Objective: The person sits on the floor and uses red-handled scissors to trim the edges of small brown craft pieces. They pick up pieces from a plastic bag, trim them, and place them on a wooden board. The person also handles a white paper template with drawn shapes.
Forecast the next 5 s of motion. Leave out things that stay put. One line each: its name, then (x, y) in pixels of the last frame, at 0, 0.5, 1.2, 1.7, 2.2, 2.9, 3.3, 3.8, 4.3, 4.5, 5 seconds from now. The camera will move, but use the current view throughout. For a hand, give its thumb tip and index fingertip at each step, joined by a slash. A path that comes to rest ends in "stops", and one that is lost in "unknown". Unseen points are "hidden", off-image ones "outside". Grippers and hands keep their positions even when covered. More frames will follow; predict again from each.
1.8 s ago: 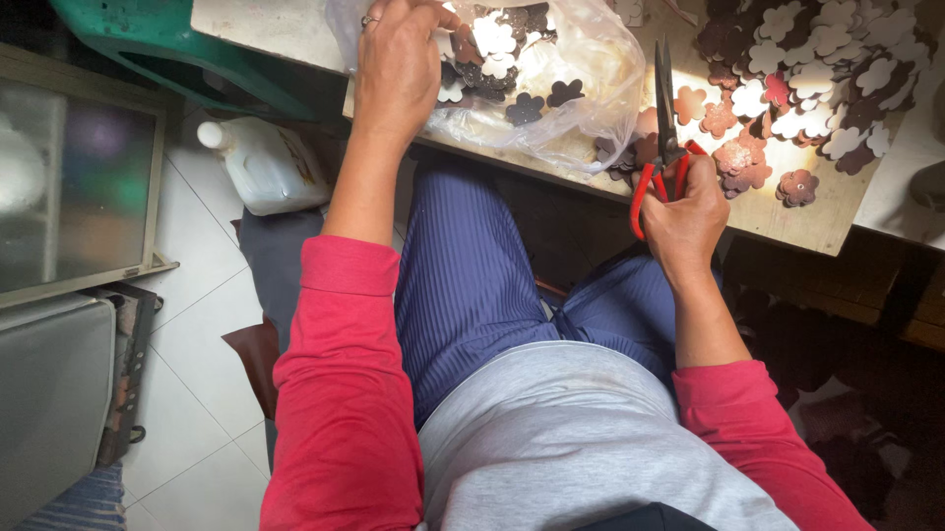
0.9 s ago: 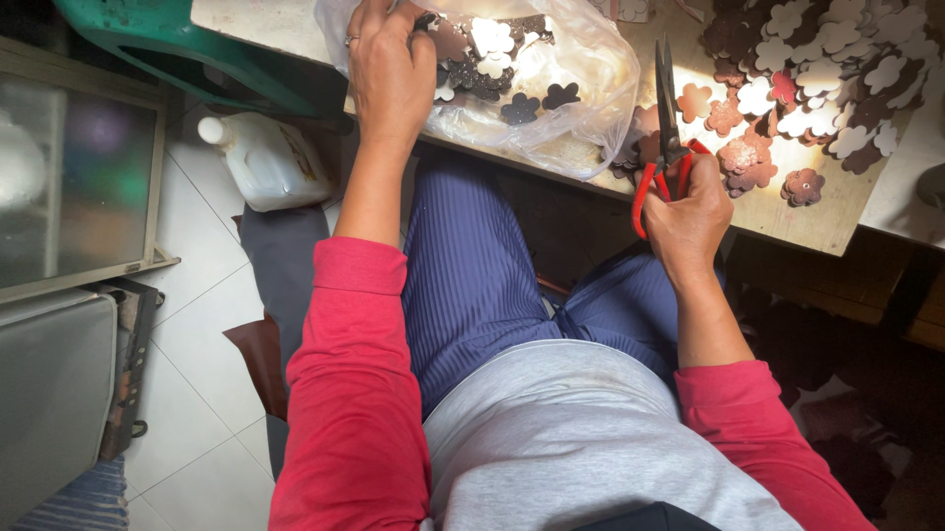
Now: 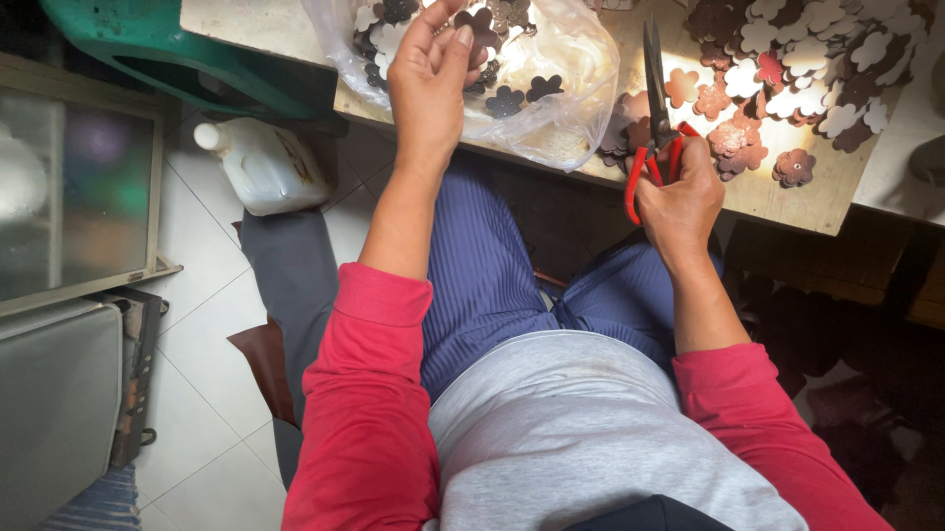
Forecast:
red-handled scissors: (660, 127) (680, 129) (655, 191) (653, 201) (675, 205) (664, 208) (624, 214) (647, 202) (684, 202) (662, 204) (677, 208)
clear plastic bag of flower cutouts: (495, 74) (495, 74) (415, 45) (454, 88) stops
brown flower cutout: (477, 30) (526, 136) (565, 193) (591, 231) (592, 239) (587, 250) (573, 228) (580, 233) (590, 239) (597, 233) (566, 225)
left hand: (465, 32)/(462, 3) (557, 128)/(547, 129) (464, 2)/(453, 2) (593, 214)/(581, 199) (557, 196)/(548, 191) (583, 226)/(578, 211) (572, 220)/(575, 208) (556, 204)/(546, 196) (580, 240)/(579, 209) (587, 237)/(584, 221) (564, 218)/(573, 209)
right hand: (634, 160)/(669, 164) (639, 156)/(670, 148) (612, 223)/(631, 217) (591, 238)/(617, 230) (609, 240)/(636, 234) (600, 251)/(628, 241) (576, 264)/(606, 245) (585, 251)/(615, 240) (615, 240)/(649, 225) (597, 247)/(628, 232) (655, 234)/(643, 231)

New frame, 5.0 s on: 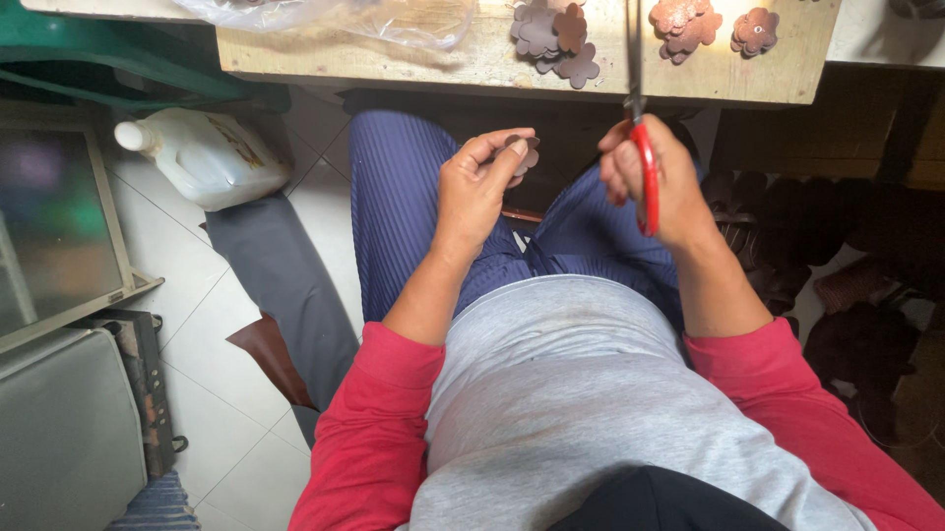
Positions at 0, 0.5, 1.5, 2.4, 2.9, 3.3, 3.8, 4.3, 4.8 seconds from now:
red-handled scissors: (636, 109) (550, 178) (552, 177) (554, 177) (555, 180) (557, 176) (593, 135) (619, 126) (599, 136)
brown flower cutout: (523, 153) (510, 144) (514, 146) (512, 146) (509, 149) (507, 149) (521, 146) (555, 166) (541, 189)
left hand: (518, 146)/(528, 134) (509, 132)/(516, 130) (513, 132)/(520, 133) (510, 132)/(520, 134) (507, 134)/(518, 140) (506, 133)/(516, 138) (484, 123)/(526, 131) (545, 167)/(551, 149) (548, 199)/(536, 175)
right hand: (617, 143)/(606, 143) (544, 214)/(546, 208) (544, 210)/(554, 218) (553, 210)/(562, 220) (554, 211)/(566, 223) (555, 210)/(576, 224) (579, 163)/(577, 182) (559, 175)/(587, 159) (553, 194)/(575, 178)

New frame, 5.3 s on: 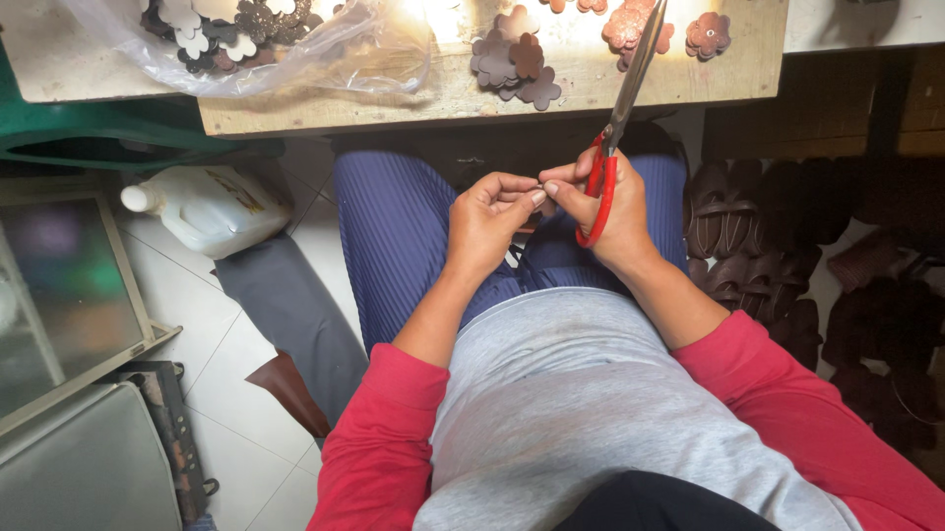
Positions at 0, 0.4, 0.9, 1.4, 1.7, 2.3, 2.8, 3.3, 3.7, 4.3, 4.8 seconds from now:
red-handled scissors: (611, 136) (603, 137) (585, 146) (609, 104) (619, 2) outside outside outside (598, 5) (593, 4) (589, 10)
clear plastic bag of flower cutouts: (266, 38) (266, 38) (266, 38) (266, 38) (266, 38) outside (310, 10) outside outside (292, 16) (292, 16)
brown flower cutout: (540, 190) (537, 190) (533, 191) (546, 163) (547, 75) hidden hidden hidden hidden hidden hidden
brown flower cutout: hidden hidden hidden hidden hidden hidden hidden hidden hidden (317, 18) outside
left hand: (537, 194)/(537, 184) (525, 195)/(528, 186) (525, 190)/(531, 175) (485, 158)/(480, 151) (462, 140)/(455, 131) outside outside outside outside (291, 27)/(298, 34) outside
right hand: (553, 185)/(579, 171) (547, 196)/(576, 173) (539, 198)/(563, 186) (556, 163)/(584, 148) (558, 71)/(589, 54) (571, 44)/(601, 31) (564, 51)/(594, 32) (571, 54)/(599, 39) (567, 59)/(594, 37) stops

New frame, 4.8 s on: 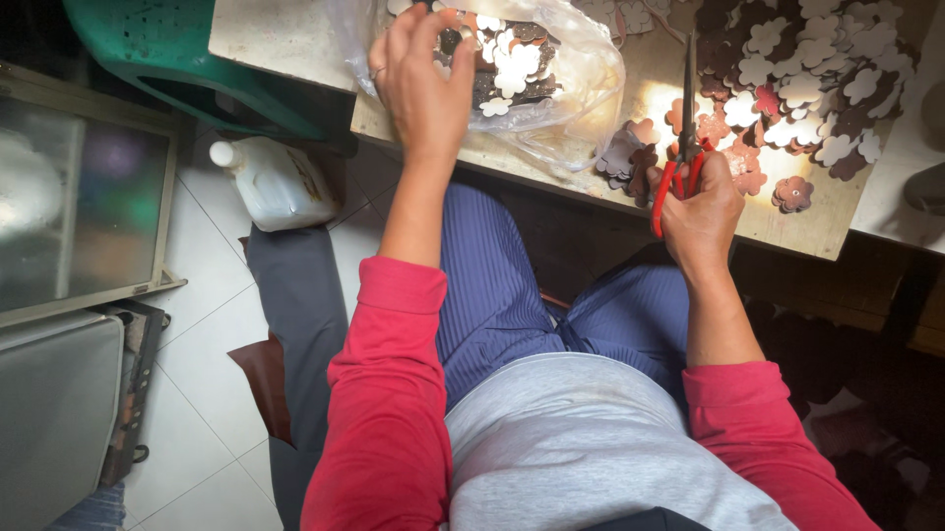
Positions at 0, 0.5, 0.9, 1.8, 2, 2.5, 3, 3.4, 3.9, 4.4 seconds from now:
red-handled scissors: (687, 140) (681, 144) (675, 145) (670, 146) (671, 147) (667, 147) (663, 150) stops
brown flower cutout: hidden hidden hidden hidden hidden (498, 93) (535, 145) (521, 133) hidden hidden
left hand: (464, 50)/(448, 26) (545, 59)/(516, 27) (519, 36)/(507, 36) (500, 61)/(484, 33) (537, 58)/(516, 34) (502, 102)/(487, 75) (500, 129)/(532, 117) (528, 134)/(522, 105) (453, 100)/(479, 71) (440, 28)/(427, 17)
right hand: (651, 171)/(680, 165) (649, 173)/(681, 178) (647, 173)/(681, 182) (643, 175)/(679, 185) (642, 177)/(678, 183) (641, 173)/(675, 182) (640, 176)/(672, 180) (639, 176)/(672, 182) (641, 176)/(671, 175) (645, 177)/(675, 184)

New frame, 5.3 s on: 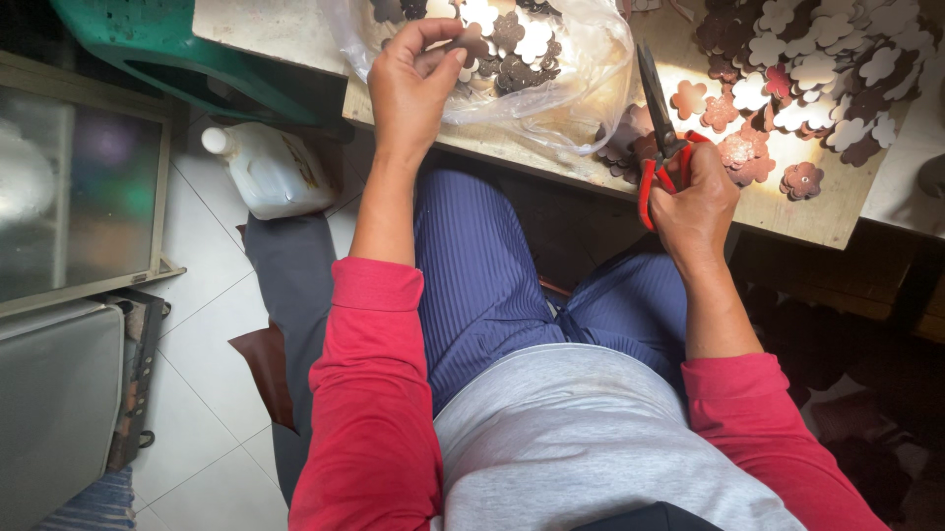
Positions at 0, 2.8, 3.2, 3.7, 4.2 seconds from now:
brown flower cutout: hidden hidden (474, 80) (458, 41) (459, 43)

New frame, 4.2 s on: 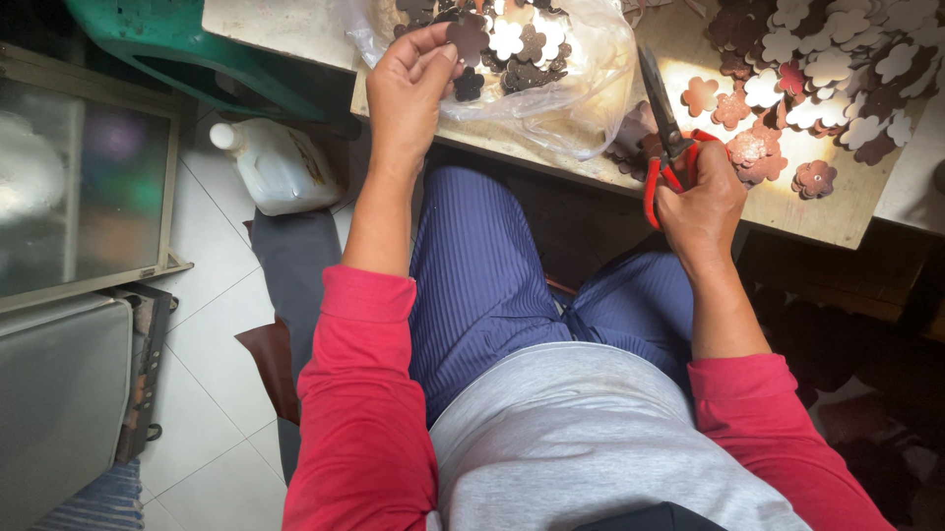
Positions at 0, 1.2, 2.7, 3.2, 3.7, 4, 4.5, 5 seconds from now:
red-handled scissors: (672, 140) (698, 229) (621, 281) (617, 277) (620, 276) (627, 271) (623, 266) (709, 237)
brown flower cutout: (468, 38) (608, 239) (598, 239) (601, 240) (604, 238) (605, 240) (605, 240) (615, 249)
left hand: (451, 51)/(450, 30) (604, 226)/(598, 232) (594, 240)/(586, 202) (595, 241)/(585, 207) (596, 240)/(587, 206) (606, 243)/(600, 211) (613, 247)/(604, 221) (612, 255)/(609, 236)
right hand: (653, 159)/(687, 167) (630, 268)/(661, 263) (614, 320)/(604, 306) (614, 319)/(611, 317) (619, 316)/(620, 321) (629, 313)/(613, 311) (618, 306)/(616, 311) (640, 268)/(658, 260)

